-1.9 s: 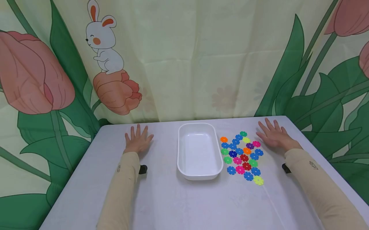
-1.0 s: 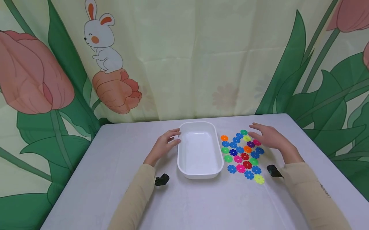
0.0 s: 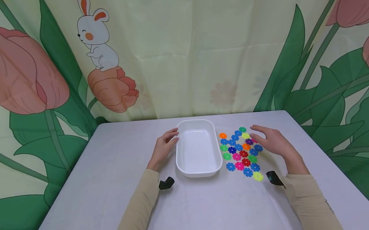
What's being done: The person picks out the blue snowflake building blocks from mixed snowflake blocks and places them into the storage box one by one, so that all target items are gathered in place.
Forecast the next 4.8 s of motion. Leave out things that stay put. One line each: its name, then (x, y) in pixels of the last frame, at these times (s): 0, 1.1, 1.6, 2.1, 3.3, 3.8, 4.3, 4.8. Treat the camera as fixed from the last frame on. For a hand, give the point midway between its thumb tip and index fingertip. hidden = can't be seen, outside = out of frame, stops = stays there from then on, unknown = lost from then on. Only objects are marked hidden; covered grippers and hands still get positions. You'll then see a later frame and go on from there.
right hand: (252, 132) (261, 139) (264, 143) (262, 147) (261, 149) stops

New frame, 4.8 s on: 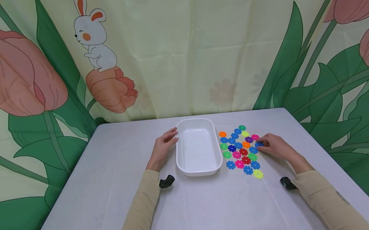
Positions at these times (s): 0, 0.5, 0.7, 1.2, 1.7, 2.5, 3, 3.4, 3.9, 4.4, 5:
blue snowflake block: (259, 144) (259, 142) (259, 139) (249, 134) (230, 124) (201, 117) (190, 120) (187, 124) (184, 130) (185, 135) (185, 136)
right hand: (259, 147) (259, 145) (259, 141) (250, 136) (233, 126) (202, 118) (192, 121) (187, 125) (185, 132) (186, 136) (186, 136)

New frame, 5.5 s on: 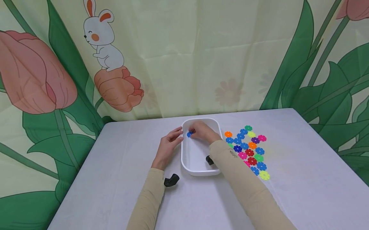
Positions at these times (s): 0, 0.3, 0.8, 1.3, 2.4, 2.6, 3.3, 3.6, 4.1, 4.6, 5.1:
right hand: (191, 136) (191, 136) (191, 135) (193, 133) (224, 120) (237, 126) (261, 142) (263, 147) (262, 152) (262, 153) (266, 152)

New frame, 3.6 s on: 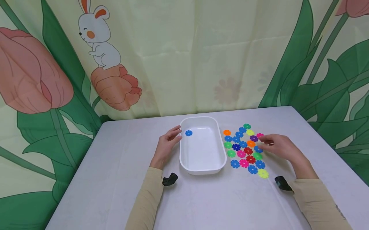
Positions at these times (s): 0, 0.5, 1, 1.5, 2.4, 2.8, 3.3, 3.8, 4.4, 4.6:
blue snowflake block: (258, 149) (258, 149) (259, 149) (263, 148) (263, 148) (262, 147) (256, 141) (238, 130) (215, 120) (207, 119)
right hand: (262, 145) (260, 150) (261, 151) (265, 150) (264, 150) (263, 150) (256, 144) (239, 132) (216, 122) (208, 120)

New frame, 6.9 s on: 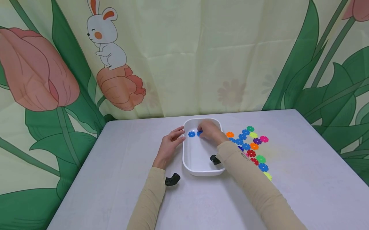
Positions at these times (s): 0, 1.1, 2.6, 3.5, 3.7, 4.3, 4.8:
right hand: (201, 134) (201, 133) (216, 121) (249, 137) (253, 141) (266, 162) (271, 169)

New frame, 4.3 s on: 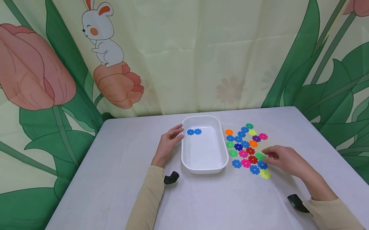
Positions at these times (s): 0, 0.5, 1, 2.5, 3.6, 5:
blue snowflake block: (262, 165) (262, 165) (262, 165) (262, 165) (266, 163) (267, 158)
right hand: (265, 159) (271, 166) (269, 168) (265, 166) (267, 167) (267, 162)

